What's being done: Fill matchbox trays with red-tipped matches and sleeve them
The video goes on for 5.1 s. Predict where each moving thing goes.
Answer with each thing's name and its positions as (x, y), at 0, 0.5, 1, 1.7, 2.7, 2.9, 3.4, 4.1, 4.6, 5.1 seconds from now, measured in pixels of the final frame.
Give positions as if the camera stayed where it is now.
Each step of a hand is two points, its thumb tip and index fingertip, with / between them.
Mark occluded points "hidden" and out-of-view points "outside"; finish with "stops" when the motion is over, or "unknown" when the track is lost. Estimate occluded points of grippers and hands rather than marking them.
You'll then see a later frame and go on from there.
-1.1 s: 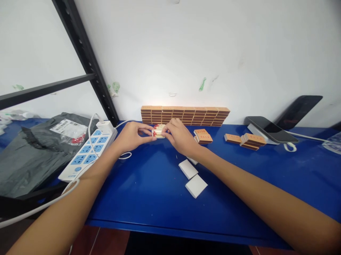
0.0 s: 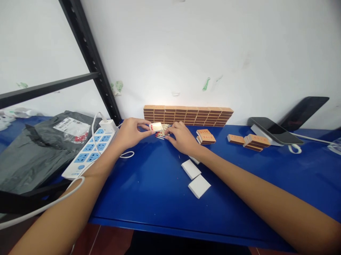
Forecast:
matchbox tray with red-tipped matches: (157, 127) (157, 126) (156, 126) (155, 126) (155, 126) (154, 127) (158, 130) (161, 133) (161, 135) (162, 136)
red-tipped match: (160, 138) (160, 140) (161, 141) (161, 141) (161, 142) (162, 140) (167, 129) (164, 130) (163, 131) hidden
left hand: (155, 131)/(152, 126) (155, 131)/(152, 126) (155, 131)/(153, 126) (154, 130)/(151, 124) (155, 130)/(151, 125) (154, 131)/(150, 126) (156, 135)/(154, 129) (159, 138)/(157, 130) (161, 141)/(158, 132) (162, 141)/(159, 133)
right hand: (166, 136)/(165, 135) (163, 139)/(164, 140) (166, 136)/(166, 137) (168, 136)/(160, 138) (164, 140)/(165, 143) (166, 138)/(167, 141) (170, 129)/(170, 132) (169, 129)/(169, 132) stops

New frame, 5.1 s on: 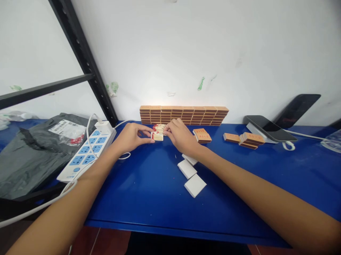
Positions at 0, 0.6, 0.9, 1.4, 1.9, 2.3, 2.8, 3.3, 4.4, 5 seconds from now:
matchbox tray with red-tipped matches: (158, 137) (158, 137) (159, 138) (151, 128) (151, 128) (152, 130) (154, 135) (157, 138) (150, 129) (150, 128)
left hand: (158, 141)/(155, 133) (158, 143)/(155, 135) (158, 144)/(156, 135) (151, 133)/(147, 128) (151, 133)/(147, 129) (150, 135)/(148, 130) (153, 140)/(151, 134) (157, 144)/(155, 136) (149, 134)/(146, 129) (150, 133)/(146, 128)
right hand: (165, 131)/(164, 135) (163, 132)/(163, 135) (162, 134)/(162, 137) (165, 133)/(164, 135) (165, 136)/(165, 139) (168, 135)/(168, 139) (166, 135)/(166, 138) (164, 134)/(164, 138) (163, 136)/(159, 134) (161, 139)/(161, 141)

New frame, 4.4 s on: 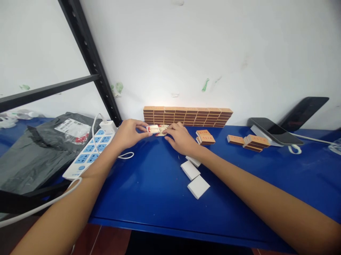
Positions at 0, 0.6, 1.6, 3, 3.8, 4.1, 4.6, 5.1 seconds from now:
matchbox tray with red-tipped matches: (153, 130) (153, 129) (154, 130) (155, 130) (156, 130) (157, 132) (161, 134) (165, 139)
red-tipped match: hidden (160, 141) (161, 144) (162, 142) (163, 144) (165, 143) (165, 133) hidden
left hand: (153, 134)/(149, 129) (153, 133)/(149, 128) (154, 134)/(150, 129) (155, 134)/(151, 131) (156, 135)/(152, 131) (156, 136)/(153, 131) (159, 138)/(155, 132) (164, 144)/(161, 135)
right hand: (166, 136)/(162, 134) (164, 140)/(164, 141) (164, 138)/(162, 141) (164, 141)/(166, 142) (165, 141)/(167, 145) (166, 141)/(169, 144) (167, 134)/(170, 137) (164, 135)/(165, 137)

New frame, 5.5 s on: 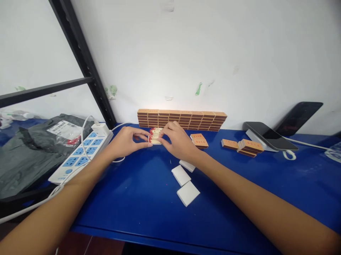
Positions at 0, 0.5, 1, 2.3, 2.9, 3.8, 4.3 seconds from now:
matchbox tray with red-tipped matches: (155, 141) (156, 148) (155, 152) (153, 151) (152, 151) (151, 151) (148, 153)
left hand: (154, 146)/(152, 138) (153, 152)/(152, 144) (152, 158)/(150, 152) (150, 158)/(148, 152) (149, 158)/(147, 151) (148, 158)/(146, 152) (144, 160)/(142, 153)
right hand: (160, 138)/(160, 140) (158, 144)/(160, 146) (156, 150)/(158, 150) (158, 146)/(157, 148) (157, 142)/(158, 143) (158, 141)/(157, 142) (155, 144)/(155, 145)

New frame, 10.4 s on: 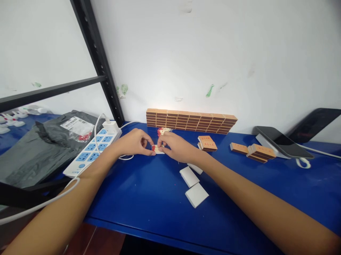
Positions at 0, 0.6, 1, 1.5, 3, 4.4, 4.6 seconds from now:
matchbox tray with red-tipped matches: (158, 149) (161, 150) (169, 152) (172, 147) hidden hidden hidden
orange matchbox sleeve: (208, 144) (208, 144) (208, 144) (209, 142) (181, 160) (238, 143) (238, 143)
white matchbox tray: (196, 169) (197, 165) (195, 163) (195, 155) stops
left hand: (155, 156)/(153, 150) (159, 157)/(156, 150) (167, 157)/(165, 151) (169, 152)/(167, 145) (178, 172)/(177, 153) (172, 155)/(168, 149) (172, 155)/(168, 149)
right hand: (161, 147)/(159, 149) (194, 157)/(194, 154) (204, 165)/(195, 156) (211, 150)/(210, 142) (186, 169)/(180, 155) (240, 149)/(241, 143) (248, 156)/(246, 140)

